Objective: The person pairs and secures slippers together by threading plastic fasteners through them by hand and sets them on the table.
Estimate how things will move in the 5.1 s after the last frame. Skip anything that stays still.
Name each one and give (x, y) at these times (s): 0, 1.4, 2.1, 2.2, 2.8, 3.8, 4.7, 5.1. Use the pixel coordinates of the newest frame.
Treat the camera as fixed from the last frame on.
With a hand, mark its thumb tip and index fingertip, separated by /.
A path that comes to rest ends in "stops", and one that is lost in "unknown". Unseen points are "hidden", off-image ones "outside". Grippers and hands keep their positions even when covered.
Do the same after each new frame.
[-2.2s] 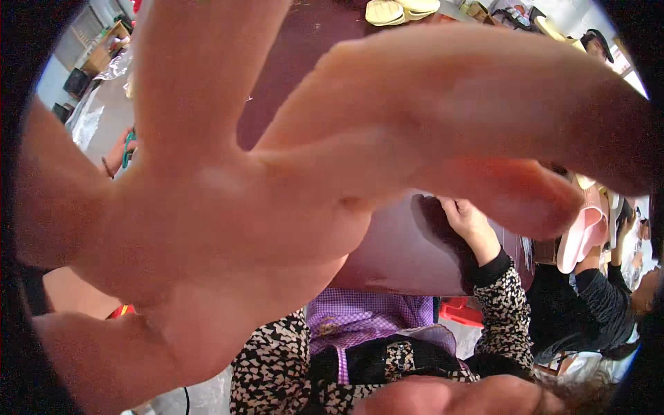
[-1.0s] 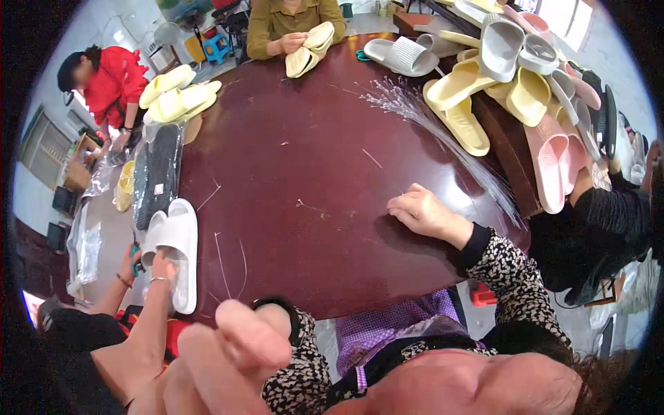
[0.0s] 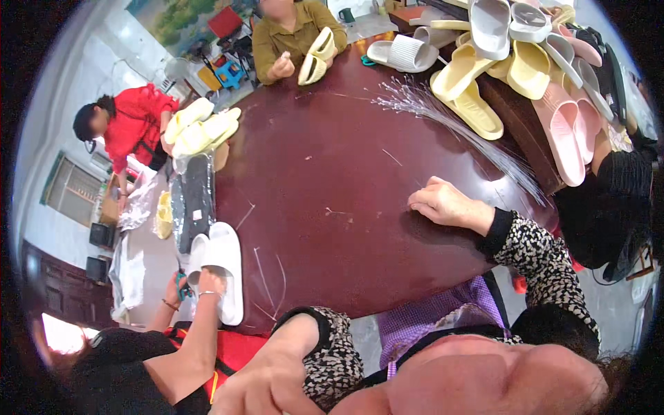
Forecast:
thin clear plastic fastener: (368, 213) (403, 199) (401, 206) stops
left hand: outside (397, 202)/(399, 198) (399, 212)/(398, 210) (399, 211)/(398, 210) stops

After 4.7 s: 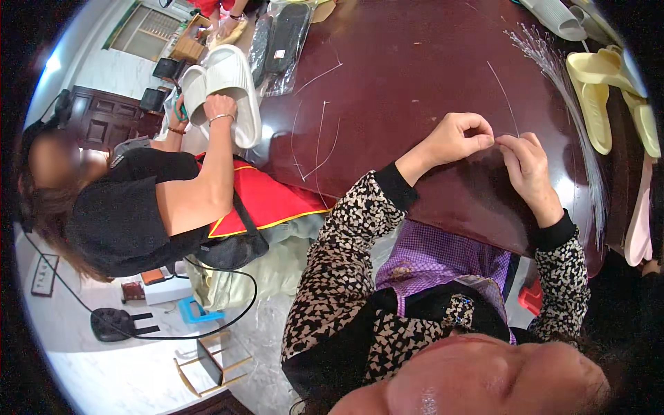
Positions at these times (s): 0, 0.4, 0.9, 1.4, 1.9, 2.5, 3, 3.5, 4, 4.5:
thin clear plastic fastener: (495, 141) (494, 140) (491, 138) (491, 129) (478, 112) (500, 142) stops
left hand: (491, 140)/(489, 140) (489, 140)/(488, 139) (485, 139)/(486, 136) (476, 131)/(477, 130) (465, 120)/(464, 117) (480, 148)/(481, 146) (479, 145)/(480, 143) (478, 142)/(479, 141) (481, 138)/(480, 137) (483, 138)/(482, 138)
right hand: (505, 148)/(502, 138) (503, 148)/(501, 140) (502, 150)/(501, 141) (506, 139)/(505, 126) (522, 125)/(515, 114) (528, 120)/(516, 118) (529, 122)/(522, 124) stops

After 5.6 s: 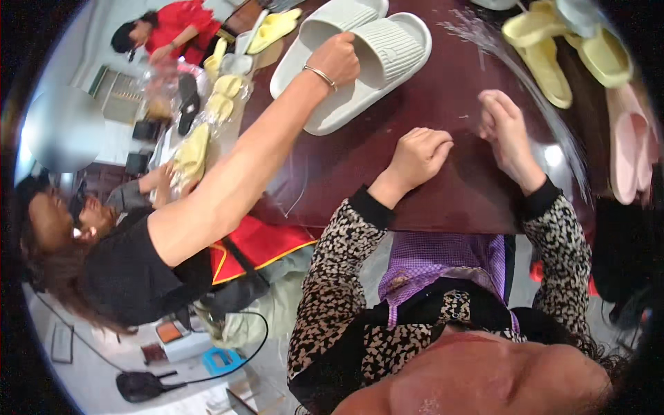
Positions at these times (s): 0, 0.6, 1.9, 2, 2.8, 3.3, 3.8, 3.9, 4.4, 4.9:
thin clear plastic fastener: (469, 135) (474, 143) (391, 129) (394, 135) (356, 133) (352, 122) (361, 111) (362, 109) (366, 116) (370, 122)
pair of light gray slippers: (353, 62) (353, 62) (466, 131) (469, 133) (476, 143) (456, 157) (431, 181) (414, 181) (383, 186) (341, 116)
left hand: (449, 143)/(448, 141) (461, 160)/(462, 154) (386, 127)/(386, 128) (392, 133)/(393, 134) (353, 130)/(359, 136) (351, 121)/(355, 129) (274, 202)/(276, 211) (239, 253)/(241, 260) (233, 192)/(236, 195) (339, 131)/(343, 136)
right hand: (487, 96)/(479, 98) (493, 91)/(486, 92) (467, 124)/(462, 115) (476, 125)/(473, 117) (491, 132)/(490, 128) (472, 148)/(471, 144) (447, 171)/(447, 167) (439, 172)/(438, 167) (417, 180)/(411, 175) (422, 119)/(425, 113)

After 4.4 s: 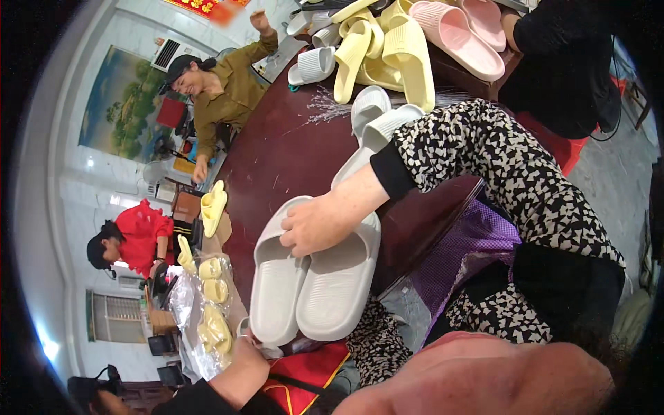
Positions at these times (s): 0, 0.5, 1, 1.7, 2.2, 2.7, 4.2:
thin clear plastic fastener: (276, 231) (285, 232) (294, 233) (290, 250) (297, 236) stops
pair of light gray slippers: (314, 270) (245, 248) (301, 130) hidden hidden hidden hidden
pair of light gray slippers: (377, 124) (377, 124) (377, 124) (377, 124) (359, 186) (377, 182) (398, 138)
left hand: (235, 346)/(239, 347) (276, 255)/(281, 256) (293, 235)/(299, 240) (290, 247)/(295, 252) (296, 237)/(299, 239) stops
right hand: (311, 248)/(307, 247) (263, 209)/(264, 203) (301, 109)/(294, 106) (348, 12)/(342, 11) (383, 166)/(366, 174) (414, 166)/(409, 163) (393, 133)/(383, 132)

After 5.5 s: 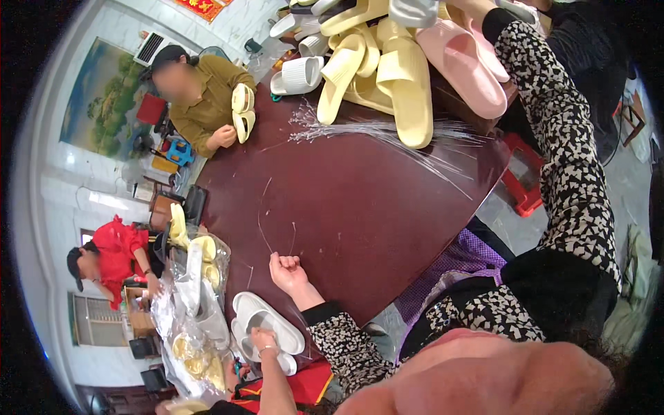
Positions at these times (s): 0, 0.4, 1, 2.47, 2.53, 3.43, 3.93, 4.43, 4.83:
thin clear plastic fastener: (273, 252) (273, 248) (340, 213) (354, 225) (354, 224) (346, 221) (345, 225) (346, 227) (351, 228)
left hand: (273, 251)/(278, 261) (271, 251)/(274, 253) (338, 219)/(340, 218) (351, 232)/(347, 234) (350, 234)/(346, 236) (343, 239)/(341, 242) stops

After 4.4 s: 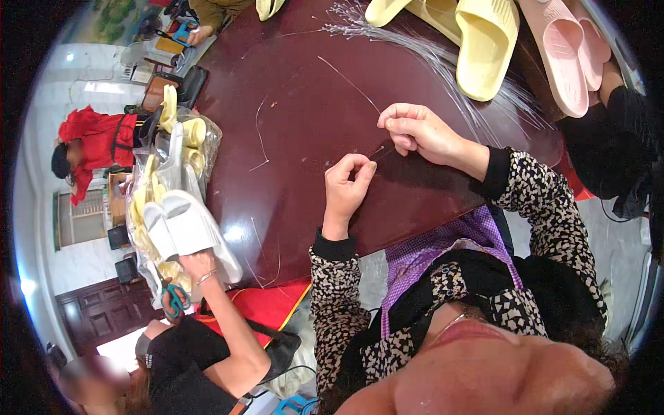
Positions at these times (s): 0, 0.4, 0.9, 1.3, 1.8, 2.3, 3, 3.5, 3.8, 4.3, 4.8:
thin clear plastic fastener: (381, 150) (386, 153) (397, 153) (395, 149) (405, 156) (390, 166) (405, 151) (360, 159) (308, 154) (318, 147) (321, 158)
pair of light gray slippers: (189, 237) (189, 237) (189, 237) (189, 237) (189, 237) (189, 237) (189, 237) (189, 237) (189, 237) (374, 119) (452, 71)
left hand: (372, 162)/(368, 165) (373, 163)/(370, 162) (387, 184)/(385, 181) (382, 202)/(380, 199) (374, 205)/(373, 202) (347, 202)/(345, 199) (366, 176)/(361, 166) (351, 153)/(355, 154) (292, 138)/(299, 135) (313, 133)/(316, 130) (309, 145)/(315, 146)
right hand: (388, 122)/(381, 126) (388, 121)/(381, 124) (388, 106)/(381, 110) (389, 97)/(382, 101) (385, 97)/(380, 101) (395, 125)/(394, 126) (384, 135)/(384, 136) (362, 162)/(364, 162) (369, 133)/(360, 128) (359, 119)/(358, 109) (429, 70)/(437, 66)

